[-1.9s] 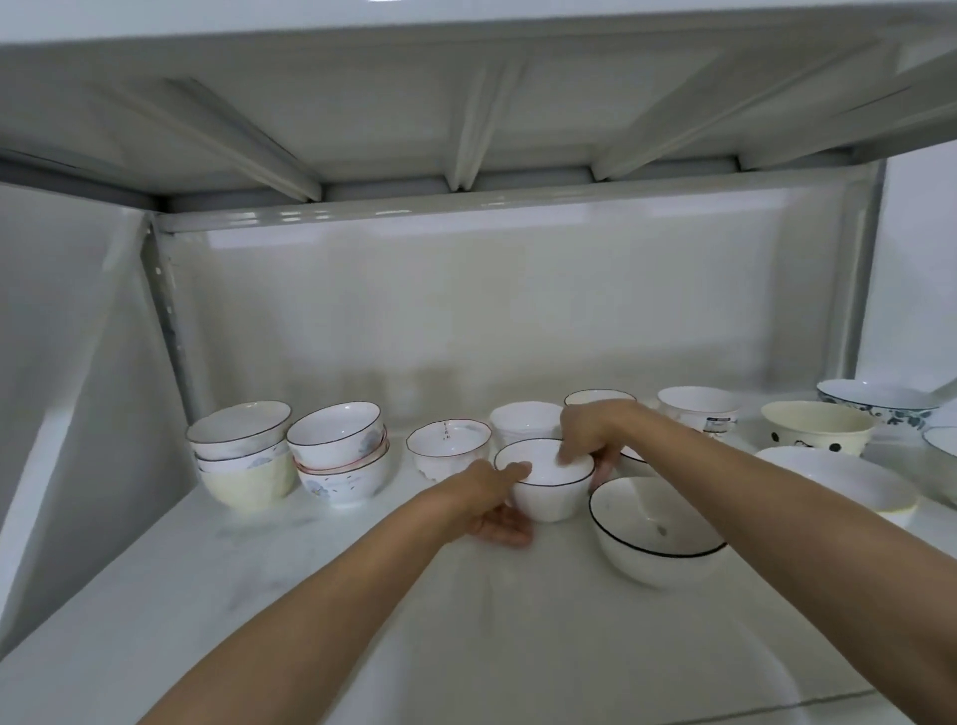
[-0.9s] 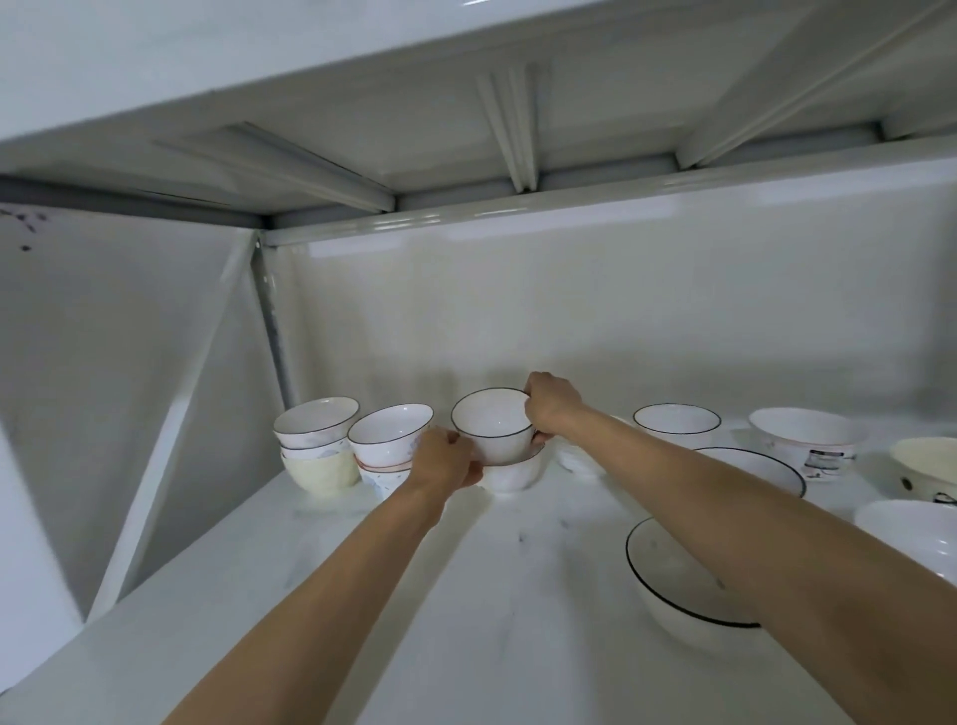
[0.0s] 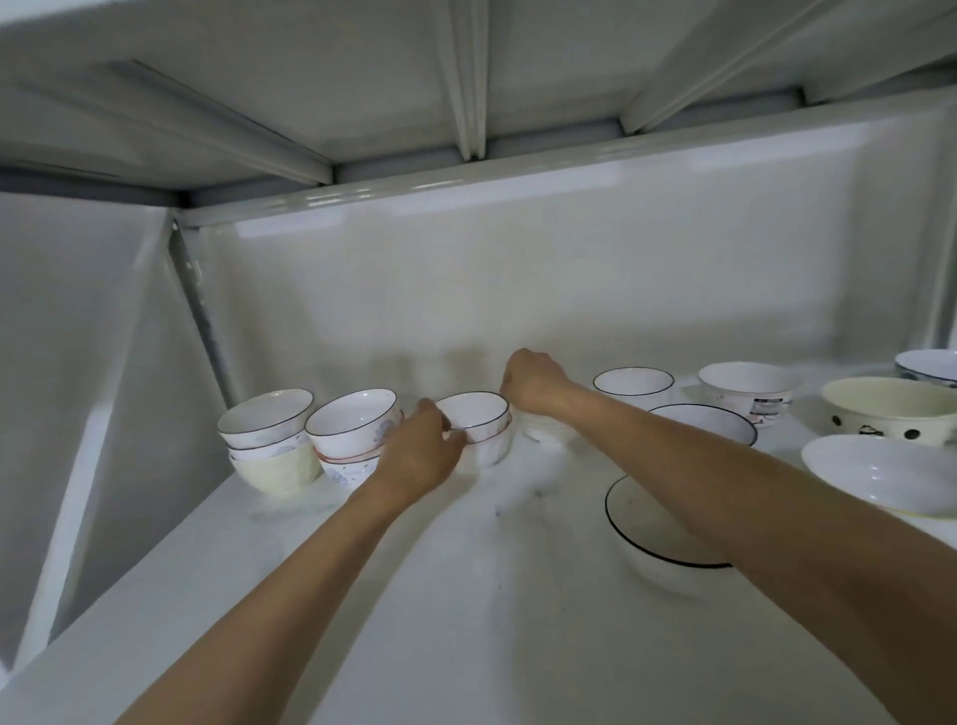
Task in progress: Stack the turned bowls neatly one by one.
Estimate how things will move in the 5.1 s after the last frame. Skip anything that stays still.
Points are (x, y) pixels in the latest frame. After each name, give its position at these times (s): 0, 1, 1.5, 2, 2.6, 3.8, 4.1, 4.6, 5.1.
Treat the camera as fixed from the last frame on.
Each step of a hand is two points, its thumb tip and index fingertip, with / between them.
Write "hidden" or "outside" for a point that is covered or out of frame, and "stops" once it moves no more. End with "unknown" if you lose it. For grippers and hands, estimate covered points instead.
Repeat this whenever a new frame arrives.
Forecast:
wide white black-rimmed bowl: (665, 538) (624, 504) (469, 378) (462, 396) stops
black-rimmed bowl with dark motif inside: (706, 426) (706, 426) (706, 426) (706, 426) (706, 426) (655, 378) (599, 362) (585, 381) (591, 384)
left hand: (459, 429)/(443, 432) (588, 502)/(593, 525) (449, 386)/(448, 400) (445, 402)/(444, 422) (459, 411)/(440, 416) (595, 384)/(603, 398) (560, 394)/(562, 391) (546, 423)/(551, 414) (577, 416)/(559, 407)
right hand: (513, 387)/(514, 393) (635, 472)/(624, 477) (515, 364)/(505, 373) (510, 380)/(504, 385) (527, 370)/(533, 378) (656, 371)/(640, 377) (607, 352)/(593, 354) (602, 375)/(604, 373) (605, 371)/(612, 371)

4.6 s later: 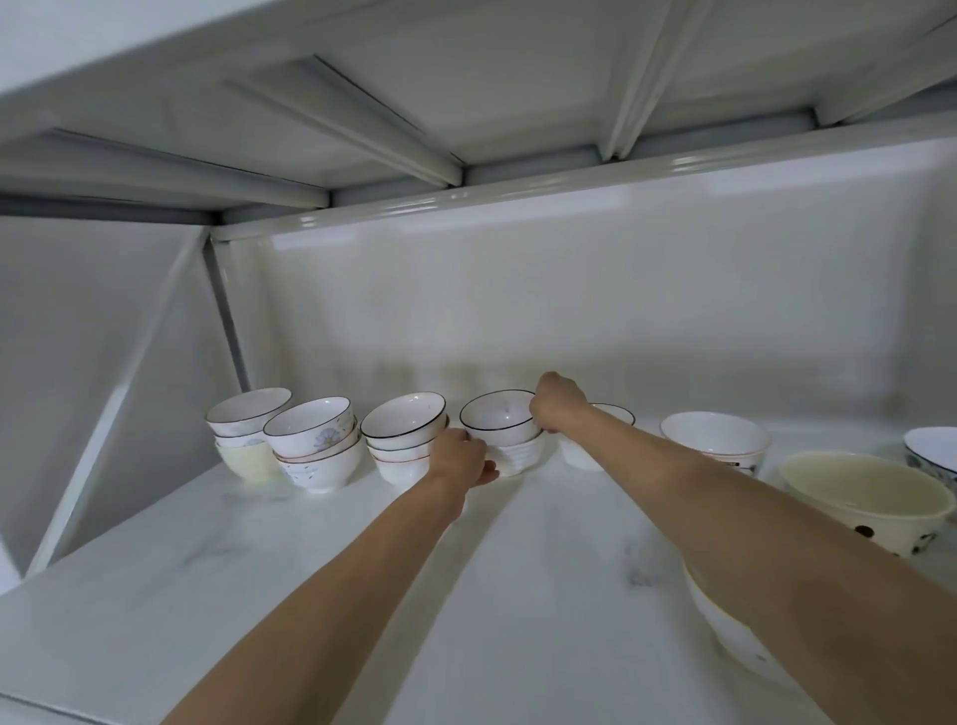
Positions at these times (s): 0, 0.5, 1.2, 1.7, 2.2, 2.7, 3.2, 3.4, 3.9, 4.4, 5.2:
white yellow-rimmed bowl: (728, 628) (728, 628) (728, 628) (771, 596) (575, 413) (502, 388) (499, 400) stops
pink-rimmed bowl with label: (715, 442) (715, 442) (715, 442) (715, 442) (715, 442) (715, 442) (715, 442) (715, 442) (715, 442) (715, 447) (603, 391)
left hand: (475, 451)/(484, 443) (497, 449)/(490, 436) (731, 546)/(710, 611) (701, 587)/(715, 610) (540, 421)/(551, 435) (479, 421)/(487, 410) (485, 438)/(489, 428) (490, 440)/(495, 429) (587, 461)/(589, 461) (693, 473)/(697, 470) (595, 430)/(593, 418)
right hand: (550, 409)/(545, 408) (551, 406)/(551, 407) (726, 493)/(740, 513) (810, 549)/(776, 559) (622, 394)/(621, 410) (555, 379)/(544, 380) (545, 391)/(546, 387) (549, 397)/(545, 400) (633, 379)/(628, 387) (767, 433)/(767, 443) (641, 379)/(634, 385)

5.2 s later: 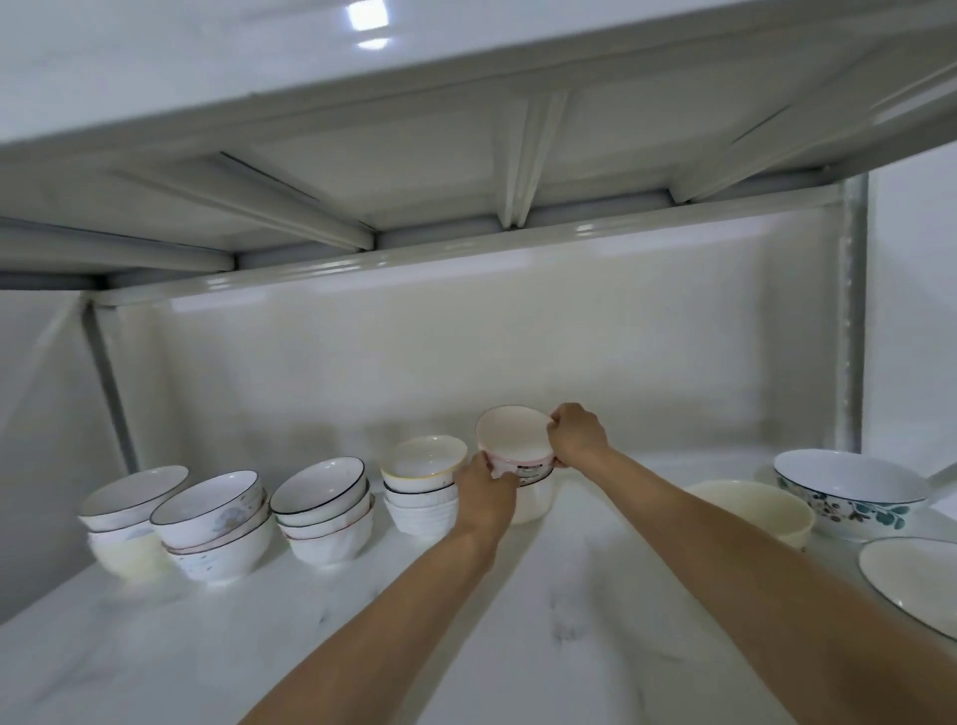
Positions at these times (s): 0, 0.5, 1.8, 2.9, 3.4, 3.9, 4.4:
pink-rimmed bowl with label: (517, 442) (508, 456) (515, 471) stops
cream bowl with black spots: (755, 511) (755, 511) (707, 513) (506, 437) stops
white blue-rimmed bowl: (915, 584) (915, 584) (915, 584) (915, 584) (915, 584) (915, 584) outside
left hand: (514, 481)/(512, 468) (516, 493)/(514, 478) (680, 512)/(667, 520) (497, 472)/(505, 457) (534, 475)/(542, 478) (738, 525)/(742, 548) (948, 578)/(912, 616)
right hand: (554, 426)/(549, 432) (551, 441)/(552, 443) (742, 493)/(734, 496) (548, 416)/(543, 431) (551, 402)/(549, 410) (668, 450)/(676, 460) (944, 554)/outside

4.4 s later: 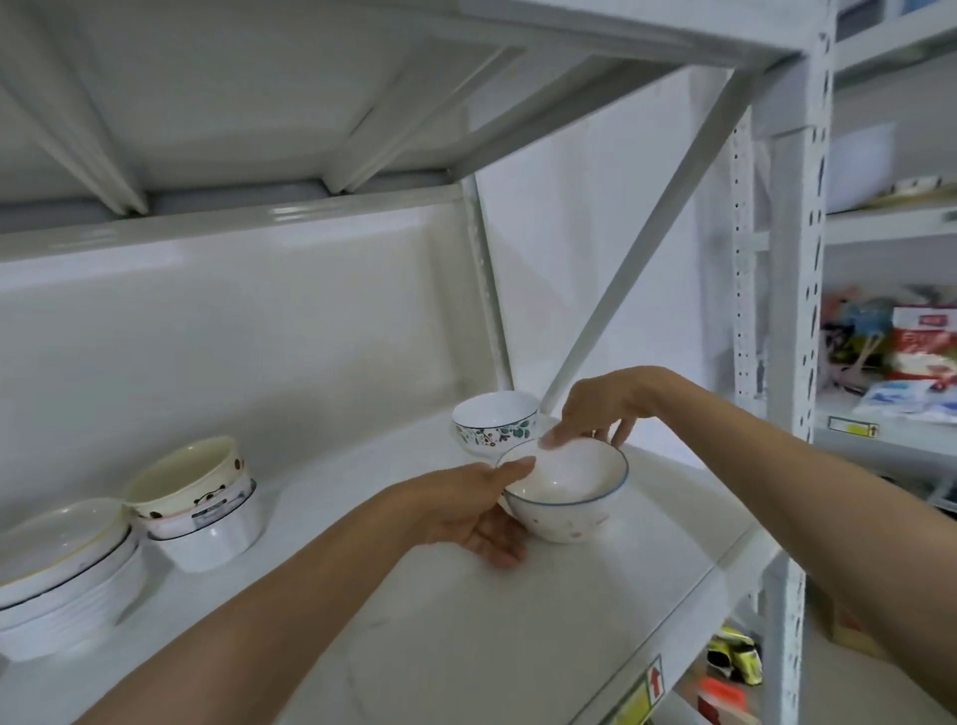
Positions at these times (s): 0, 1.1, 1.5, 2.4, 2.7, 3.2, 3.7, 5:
white blue-rimmed bowl: (564, 487) (481, 373) (492, 400) stops
left hand: (538, 462)/(532, 496) (456, 396)/(449, 391) (463, 412)/(456, 408) (413, 390)/(403, 385) (267, 450)/(265, 443) outside outside outside
right hand: (542, 445)/(572, 449) (528, 360)/(518, 362) (534, 378)/(530, 377) (486, 355)/(486, 357) (327, 414)/(319, 423) outside outside outside

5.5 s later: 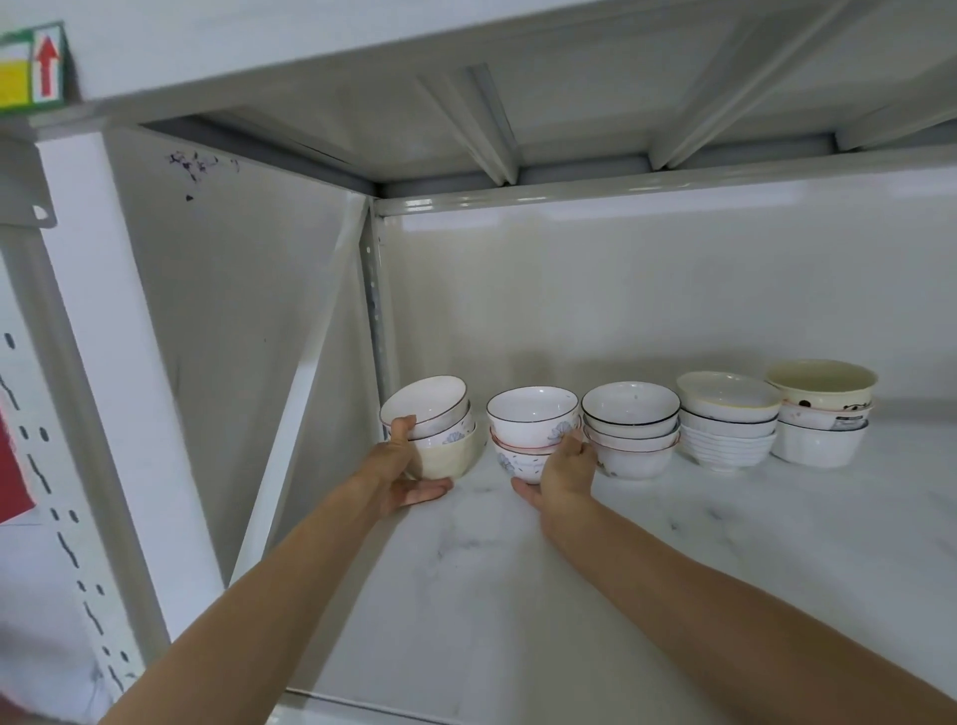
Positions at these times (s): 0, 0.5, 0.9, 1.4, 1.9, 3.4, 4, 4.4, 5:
white red-rimmed bowl: (634, 462) (634, 462) (634, 462) (634, 462) (648, 459) (650, 476) (639, 477) stops
black-rimmed bowl with dark motif inside: (728, 426) (728, 426) (728, 426) (728, 426) (724, 427) (761, 452) (768, 456) stops
plain white ridged bowl: (727, 448) (727, 448) (727, 448) (727, 448) (727, 449) (755, 479) (765, 483) stops
white yellow-rimmed bowl: (728, 398) (728, 398) (728, 398) (728, 398) (727, 397) (770, 416) stops
white fluted black-rimmed bowl: (818, 444) (818, 444) (818, 444) (818, 444) (818, 444) (818, 444) (818, 444) (818, 444) (848, 439)
pink-rimmed bowl with label: (824, 419) (824, 419) (824, 419) (824, 419) (824, 419) (824, 419) (824, 419) (824, 419) (854, 418)
left hand: (419, 415)/(421, 441) (411, 421)/(415, 450) (445, 458)/(431, 490) (677, 443)/(631, 469) (667, 386)/(623, 429) (672, 426)/(665, 448) (790, 508)/(779, 531) outside/(875, 469) (858, 378)/(789, 413)
right hand: (569, 437)/(564, 437) (574, 440)/(573, 445) (608, 463)/(593, 472) (795, 442)/(780, 460) (784, 376)/(749, 420) (794, 424)/(802, 458) (905, 436)/(877, 466) outside outside

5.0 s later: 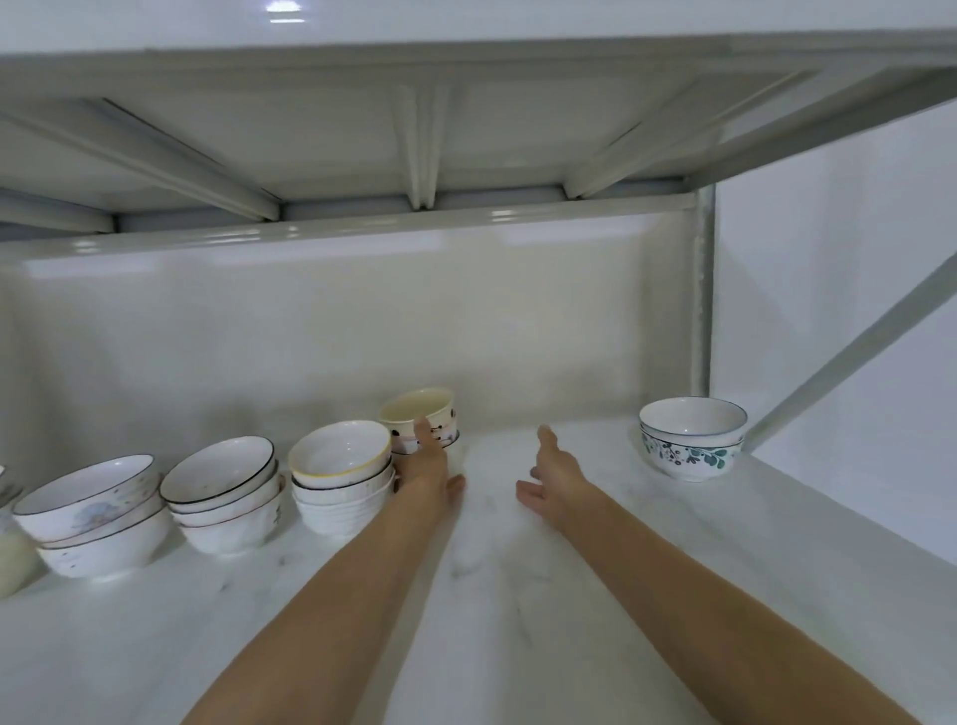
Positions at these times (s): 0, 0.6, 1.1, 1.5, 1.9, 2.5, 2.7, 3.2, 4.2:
white fluted black-rimmed bowl: (446, 456) (441, 468) (457, 493) stops
pink-rimmed bowl with label: (443, 438) (436, 447) (450, 467) stops
cream bowl with black spots: (417, 413) (423, 417) (443, 431) stops
white blue-rimmed bowl: (692, 420) (692, 420) (692, 420) (692, 420) (692, 420) (671, 422) (666, 424) (582, 434) (528, 434)
white bowl with green leaf pattern: (691, 456) (691, 456) (691, 456) (691, 456) (691, 456) (679, 461) (676, 463) (600, 472) (540, 472)
left hand: (411, 407)/(397, 440) (413, 424)/(426, 443) (433, 463)/(443, 469) (433, 464)/(447, 472) (526, 490)/(528, 503) (665, 417)/(643, 430) (676, 411)/(676, 427) (593, 430)/(588, 454) (533, 446)/(542, 468)
right hand: (540, 427)/(534, 454) (461, 410)/(435, 437) (484, 431)/(475, 464) (489, 443)/(494, 469) (559, 439)/(548, 464) (769, 403)/(760, 445) (742, 405)/(716, 431) (653, 419)/(636, 436) (582, 426)/(572, 453)

